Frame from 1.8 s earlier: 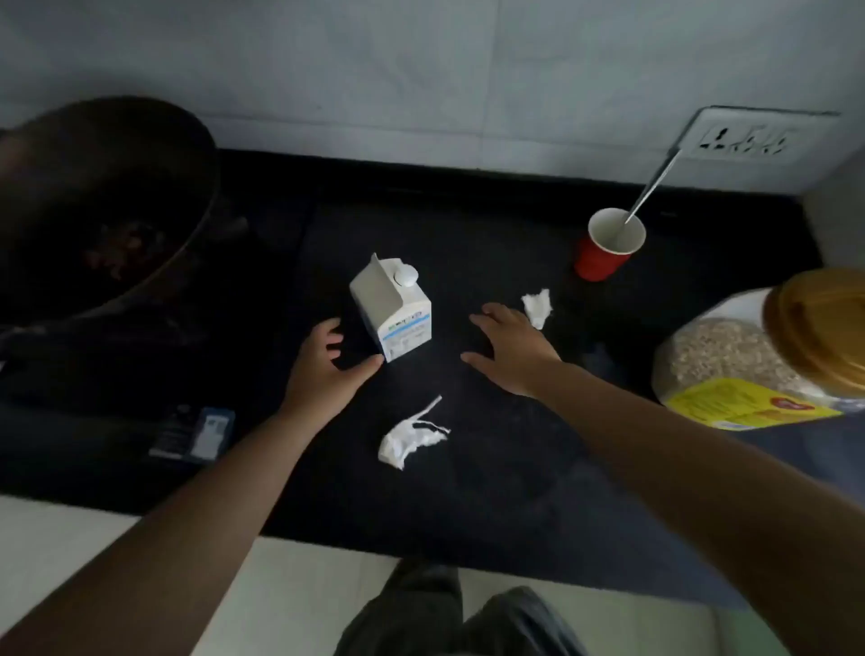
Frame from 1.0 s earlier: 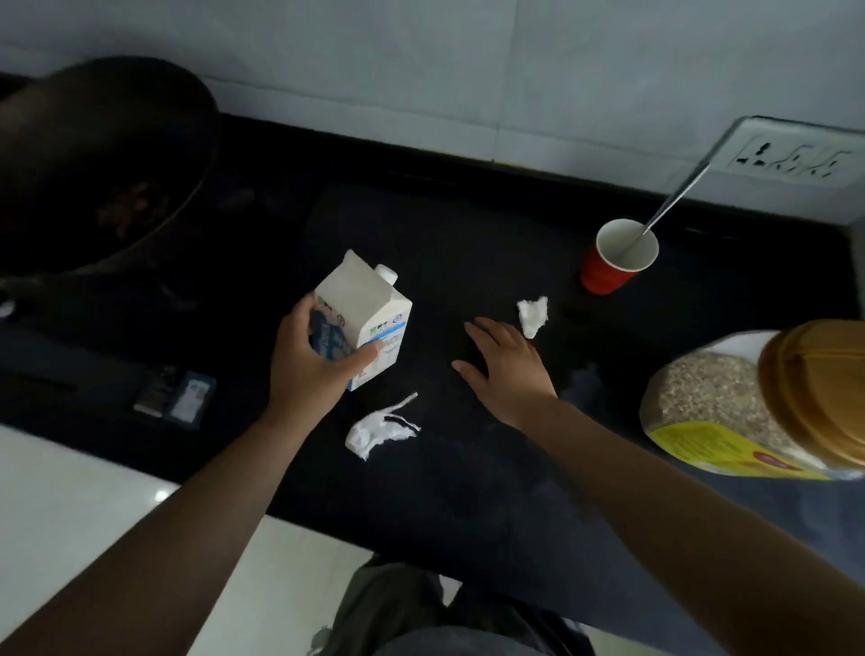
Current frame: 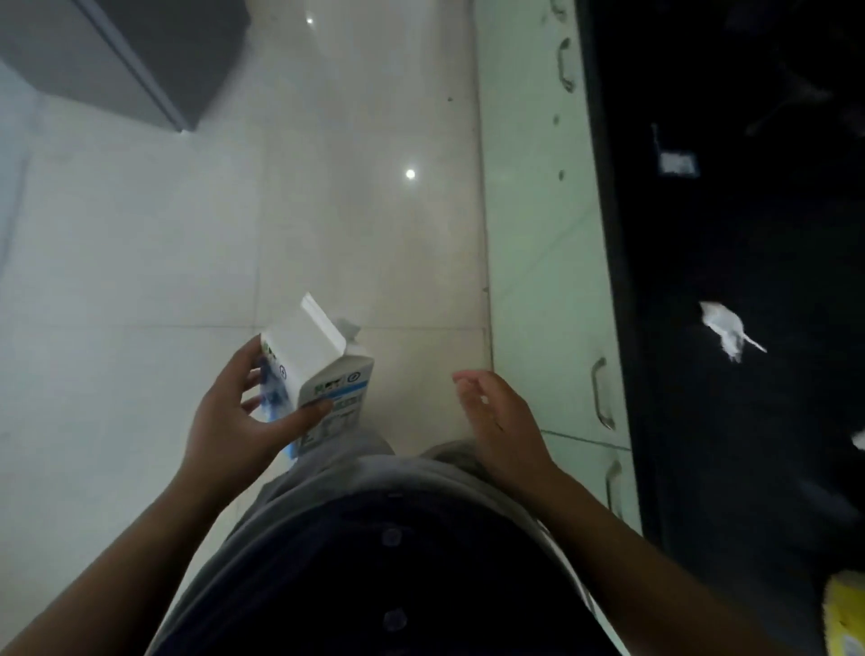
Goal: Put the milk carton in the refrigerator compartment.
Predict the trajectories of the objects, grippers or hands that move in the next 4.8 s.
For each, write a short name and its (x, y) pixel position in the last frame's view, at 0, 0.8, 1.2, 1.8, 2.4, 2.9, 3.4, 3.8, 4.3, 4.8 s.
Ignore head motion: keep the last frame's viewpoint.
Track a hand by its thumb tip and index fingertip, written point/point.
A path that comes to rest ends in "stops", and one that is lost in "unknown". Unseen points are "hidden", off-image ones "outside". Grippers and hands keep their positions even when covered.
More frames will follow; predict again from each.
white and blue milk carton: (318, 376) outside outside outside outside outside outside outside outside outside
left hand: (340, 410)/(286, 336) outside outside outside outside outside outside outside outside outside
right hand: (459, 381)/(449, 376) (34, 41)/(43, 54) outside outside outside outside outside outside outside outside

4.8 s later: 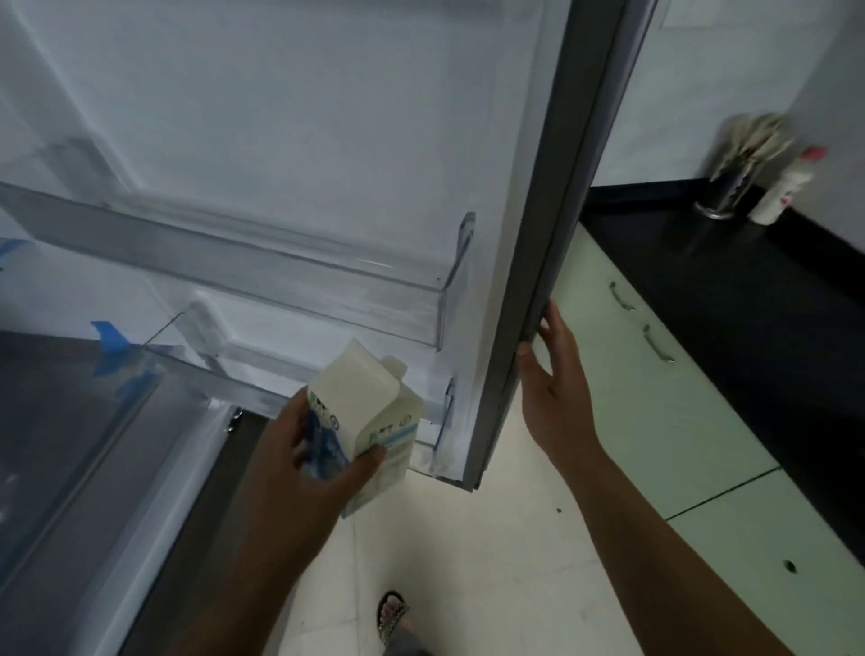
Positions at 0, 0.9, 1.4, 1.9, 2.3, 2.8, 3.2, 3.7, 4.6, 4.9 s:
white and blue milk carton: (362, 425) (415, 362) (351, 497) outside outside outside outside outside hidden hidden
grey upper refrigerator door: (324, 216) (358, 180) (263, 236) (263, 236) (263, 236) (263, 236) (263, 236) (263, 236) (263, 236) (332, 140)
left hand: (390, 461)/(346, 394) (470, 350)/(405, 323) (399, 479)/(320, 487) outside outside outside outside outside (273, 181)/(266, 141) (300, 198)/(284, 177)
right hand: (524, 345)/(546, 300) (526, 261)/(527, 232) (434, 386)/(410, 357) outside outside outside outside outside (361, 175)/(383, 151) (440, 195)/(447, 167)

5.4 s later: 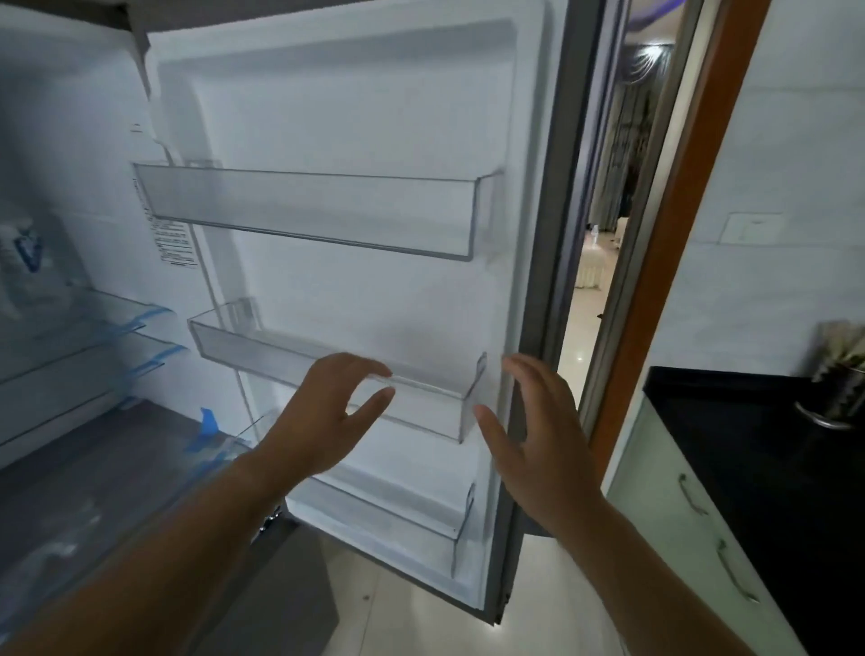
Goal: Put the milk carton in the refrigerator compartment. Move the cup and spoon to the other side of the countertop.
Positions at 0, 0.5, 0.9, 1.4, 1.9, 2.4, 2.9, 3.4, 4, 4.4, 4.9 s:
grey upper refrigerator door: (372, 304) (365, 317) (367, 336) (264, 395) (33, 394) outside outside outside hidden hidden hidden
left hand: (392, 393)/(390, 374) (395, 450)/(371, 429) (258, 525)/(268, 478) outside outside outside outside unknown
right hand: (474, 403)/(497, 355) (505, 430)/(546, 372) (421, 534)/(478, 448) outside/(94, 632) outside outside outside outside unknown

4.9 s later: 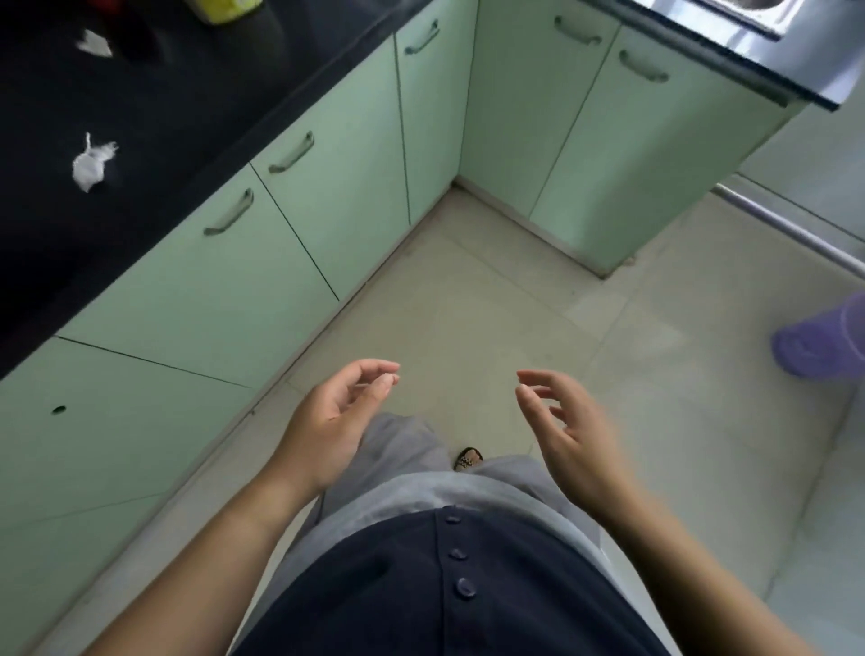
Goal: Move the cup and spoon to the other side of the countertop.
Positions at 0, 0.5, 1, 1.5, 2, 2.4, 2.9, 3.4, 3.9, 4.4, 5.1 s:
red paper cup: (105, 4) (105, 4) (105, 4) (105, 4) outside (107, 18) outside outside (70, 103) (194, 500) outside
oat jar with gold lid and yellow label: (224, 9) (224, 9) (224, 9) (224, 9) outside outside outside outside (134, 47) (160, 399) outside
left hand: (392, 380)/(406, 373) (252, 118)/(275, 134) (176, 55)/(183, 57) outside outside outside outside outside outside (134, 477)/(56, 565) outside
right hand: (523, 390)/(512, 373) (357, 99)/(364, 116) outside outside outside outside outside outside outside outside outside

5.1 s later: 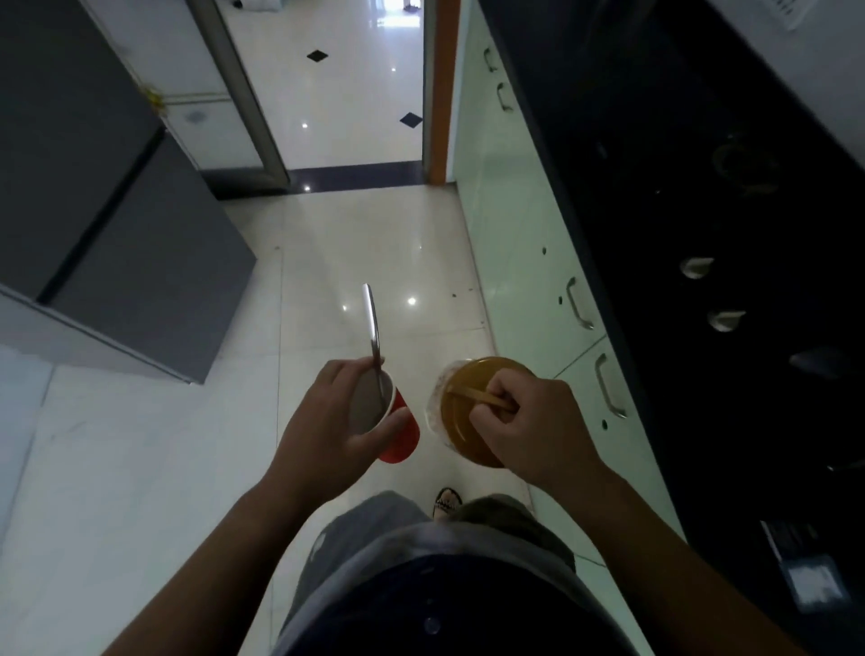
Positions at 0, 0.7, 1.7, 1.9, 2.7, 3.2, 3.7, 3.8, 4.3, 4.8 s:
red paper cup: (385, 415) (328, 79) outside outside outside outside outside stops
metal spoon: (373, 338) outside outside outside outside outside outside outside outside outside
oat jar with gold lid and yellow label: (476, 411) (391, 106) outside outside outside outside stops
left hand: (416, 417)/(382, 354) (346, 70)/(334, 52) outside outside outside outside outside outside outside outside
right hand: (479, 405)/(495, 419) (387, 73)/(395, 79) outside outside outside outside outside outside outside outside

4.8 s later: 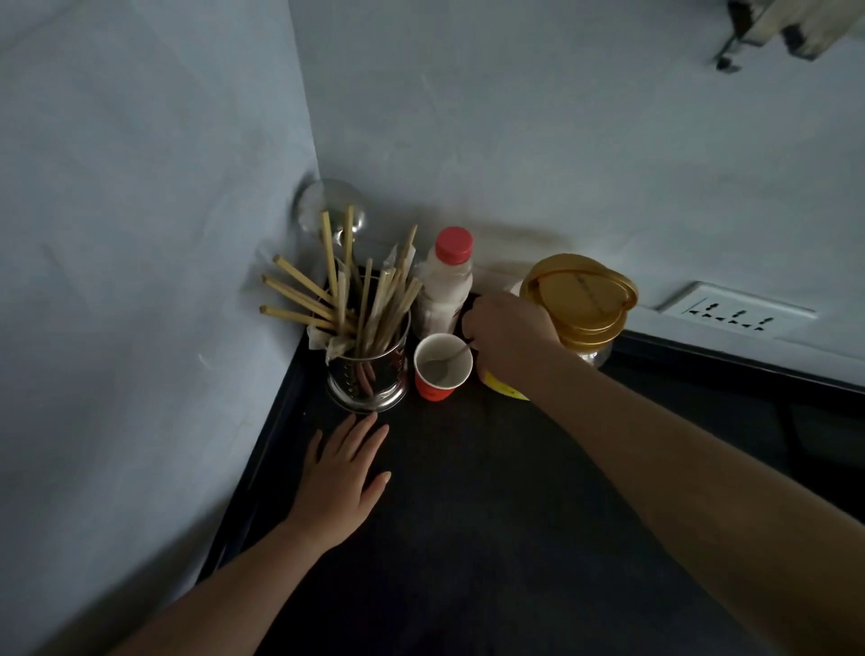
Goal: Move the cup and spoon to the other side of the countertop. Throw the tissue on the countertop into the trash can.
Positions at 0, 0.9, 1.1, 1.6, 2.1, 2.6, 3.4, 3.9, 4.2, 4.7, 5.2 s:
metal spoon: (459, 352) (397, 317) (399, 318) (398, 318) hidden hidden hidden hidden hidden hidden hidden
left hand: (385, 472)/(382, 430) (379, 480)/(381, 434) (379, 480)/(381, 437) (380, 480)/(380, 438) (419, 507)/(414, 446) outside unknown
right hand: (491, 337)/(479, 337) (433, 301)/(428, 301) (438, 304)/(429, 293) (387, 332)/(386, 311) (537, 479)/(552, 431) outside unknown

